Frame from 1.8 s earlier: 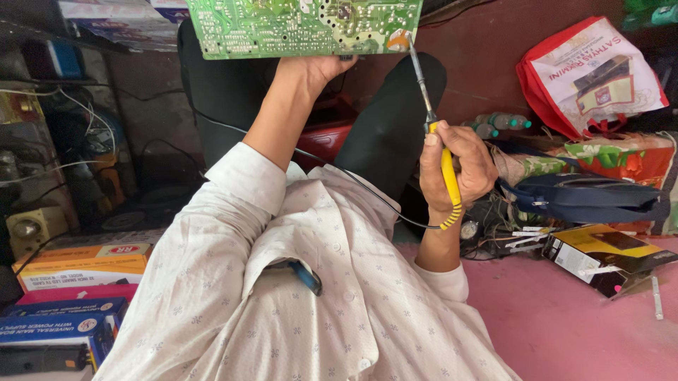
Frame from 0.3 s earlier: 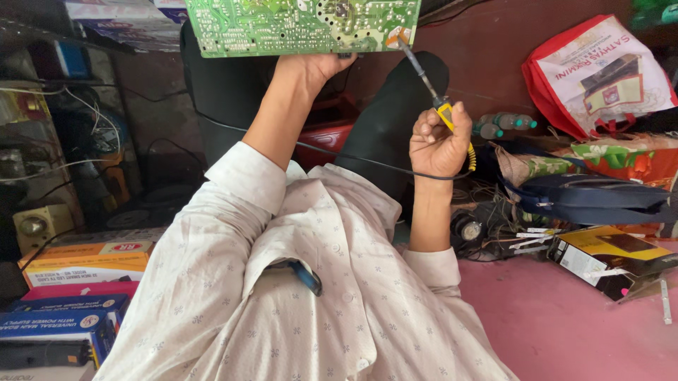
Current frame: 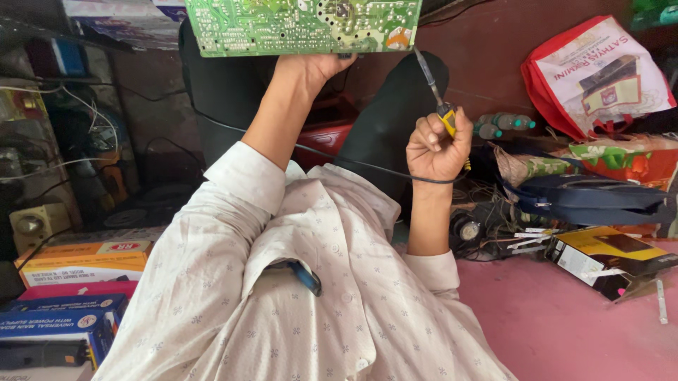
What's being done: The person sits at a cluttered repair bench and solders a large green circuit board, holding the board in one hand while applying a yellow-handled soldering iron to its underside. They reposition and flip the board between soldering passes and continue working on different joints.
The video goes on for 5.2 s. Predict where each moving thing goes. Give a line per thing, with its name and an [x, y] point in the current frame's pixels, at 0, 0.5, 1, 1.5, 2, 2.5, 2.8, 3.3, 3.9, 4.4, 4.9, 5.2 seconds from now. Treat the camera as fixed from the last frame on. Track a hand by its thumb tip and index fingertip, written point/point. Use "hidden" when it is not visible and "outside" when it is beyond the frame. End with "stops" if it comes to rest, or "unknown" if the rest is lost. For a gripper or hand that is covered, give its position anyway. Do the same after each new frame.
large green circuit board: [301, 14] [310, 5] outside outside outside outside outside outside outside outside [294, 2] [294, 2]
yellow-handled soldering iron: [448, 119] [461, 96] [459, 77] [455, 69] [453, 68] [447, 72] [445, 73] [436, 77] [435, 75] [467, 90] [437, 89] [434, 91]
left hand: outside outside [317, 1]/outside [316, 4]/outside [319, 5]/outside [319, 6]/outside [319, 5]/outside [334, 6]/outside [339, 6]/outside [330, 4]/[350, 1] [310, 5]/outside [302, 2]/outside
right hand: [466, 111]/[450, 127] [486, 93]/[462, 105] [486, 75]/[464, 87] [482, 66]/[461, 79] [480, 65]/[461, 69] [471, 71]/[458, 72] [470, 71]/[455, 73] [458, 76]/[448, 80] [458, 75]/[448, 78] [493, 90]/[476, 93] [461, 88]/[451, 89] [457, 91]/[447, 91]

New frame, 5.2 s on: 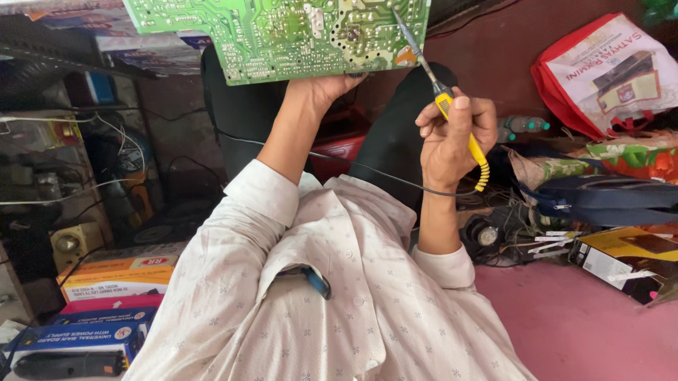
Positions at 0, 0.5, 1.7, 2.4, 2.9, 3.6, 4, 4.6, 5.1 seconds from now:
large green circuit board: [305, 24] [308, 22] [311, 15] [311, 15] [314, 13] outside outside outside outside
yellow-handled soldering iron: [444, 102] [417, 110] [414, 105] [408, 106] [406, 106] [447, 70] [458, 59] [448, 68] [448, 70]
left hand: [313, 24]/[347, 16] [308, 22]/[345, 16] [334, 19]/[362, 14] [333, 25]/[365, 19] [335, 23]/[368, 15] outside outside outside outside
right hand: [466, 100]/[457, 101] [417, 116]/[427, 108] [408, 112]/[415, 103] [399, 113]/[405, 104] [398, 113]/[403, 104] [452, 78]/[448, 73] [461, 65]/[461, 61] [453, 76]/[450, 68] [454, 79]/[450, 72]

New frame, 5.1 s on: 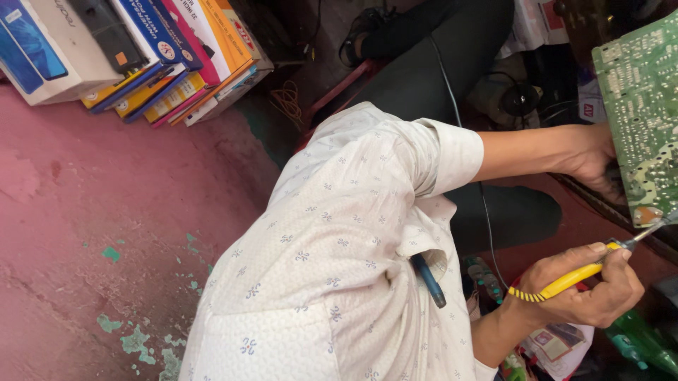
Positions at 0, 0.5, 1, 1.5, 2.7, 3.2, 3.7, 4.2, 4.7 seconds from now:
large green circuit board: [646, 116] [586, 116] [565, 102] [583, 104] [579, 90] [586, 83] [578, 72] stops
yellow-handled soldering iron: [611, 249] [566, 241] [574, 240] [573, 241] [564, 232] [564, 233] [558, 232] [549, 232] [550, 230]
left hand: outside [592, 125]/[617, 151] [570, 123]/[590, 155] [618, 121]/[640, 177] [614, 121]/[633, 176] [635, 120]/[651, 175] [624, 120]/[627, 177] [626, 111]/[638, 174] [620, 108]/[635, 172]
right hand: [602, 256]/[612, 252] [550, 239]/[568, 247] [557, 236]/[580, 241] [553, 236]/[579, 244] [545, 224]/[574, 232] [545, 225]/[574, 236] [540, 224]/[570, 237] [532, 224]/[559, 235] [530, 222]/[562, 231]

